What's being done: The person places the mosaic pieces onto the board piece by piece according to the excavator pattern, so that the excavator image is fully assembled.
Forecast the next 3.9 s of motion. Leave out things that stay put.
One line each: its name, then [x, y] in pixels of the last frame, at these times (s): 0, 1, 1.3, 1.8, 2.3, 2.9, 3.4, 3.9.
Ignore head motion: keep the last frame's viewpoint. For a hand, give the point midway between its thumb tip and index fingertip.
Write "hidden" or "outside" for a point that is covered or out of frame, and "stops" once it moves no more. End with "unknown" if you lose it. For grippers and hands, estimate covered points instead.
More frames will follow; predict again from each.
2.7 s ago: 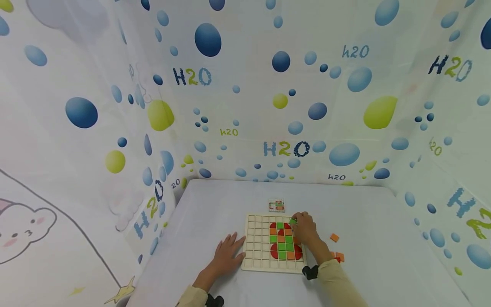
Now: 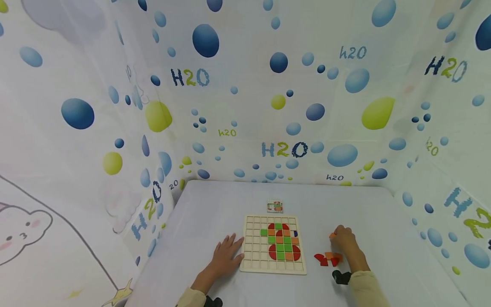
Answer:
orange square tile: hidden [314, 225] [309, 225] [301, 221] [271, 225] [258, 230] stops

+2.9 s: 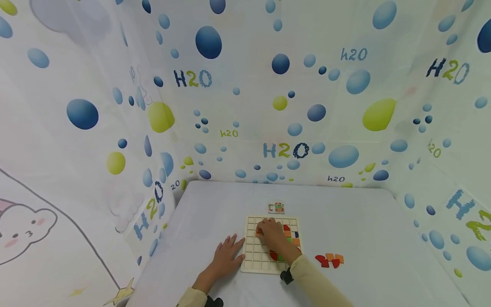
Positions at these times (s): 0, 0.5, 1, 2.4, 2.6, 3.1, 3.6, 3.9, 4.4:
red quarter-circle tile: [320, 258] [320, 258] [320, 258] [313, 252] [313, 247] [313, 241] [311, 231] [300, 223] [266, 225]
right hand: [251, 234] [249, 235] [258, 235] [306, 254] [307, 249] [307, 242] [305, 232] [294, 225] [259, 226]

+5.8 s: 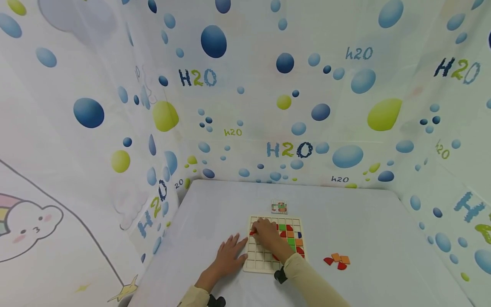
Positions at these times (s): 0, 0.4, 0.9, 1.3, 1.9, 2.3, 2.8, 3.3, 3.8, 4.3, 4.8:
orange square tile: [345, 259] [345, 259] [340, 254] [336, 250] [331, 244] [327, 240] [324, 235] [314, 230] [288, 221] [255, 235] [253, 238]
right hand: [247, 234] [257, 230] [311, 239] unknown

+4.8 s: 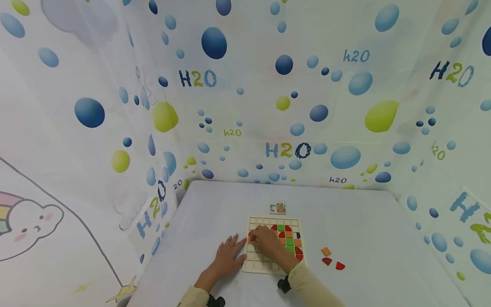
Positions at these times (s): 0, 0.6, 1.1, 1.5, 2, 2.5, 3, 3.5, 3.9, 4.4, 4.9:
orange square tile: [326, 252] [326, 252] [326, 252] [322, 247] [318, 242] [316, 235] [314, 237] [304, 226] [281, 228] [253, 239] [252, 246]
right hand: [245, 242] [259, 233] [313, 240] [314, 244] [310, 243] [310, 235] [307, 237] [297, 226] [273, 227] [245, 242] [244, 249]

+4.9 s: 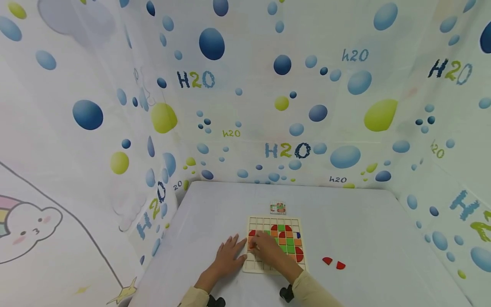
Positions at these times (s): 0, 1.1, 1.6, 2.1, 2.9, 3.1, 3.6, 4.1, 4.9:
red quarter-circle tile: [328, 260] [328, 260] [328, 260] [326, 257] [319, 250] [318, 248] [321, 254] [287, 244] [250, 254]
right hand: [244, 250] [273, 234] [315, 249] [319, 258] [313, 252] [313, 250] [313, 255] [276, 248] [243, 258]

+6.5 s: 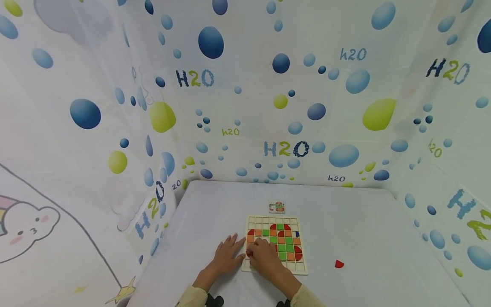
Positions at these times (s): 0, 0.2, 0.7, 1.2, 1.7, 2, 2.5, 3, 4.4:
red quarter-circle tile: [339, 263] [339, 263] [339, 263] [339, 262] [331, 257] [331, 256] [329, 253] [317, 247] hidden
right hand: [243, 256] [250, 250] [300, 244] [333, 264] [321, 259] [323, 258] [321, 254] [309, 247] unknown

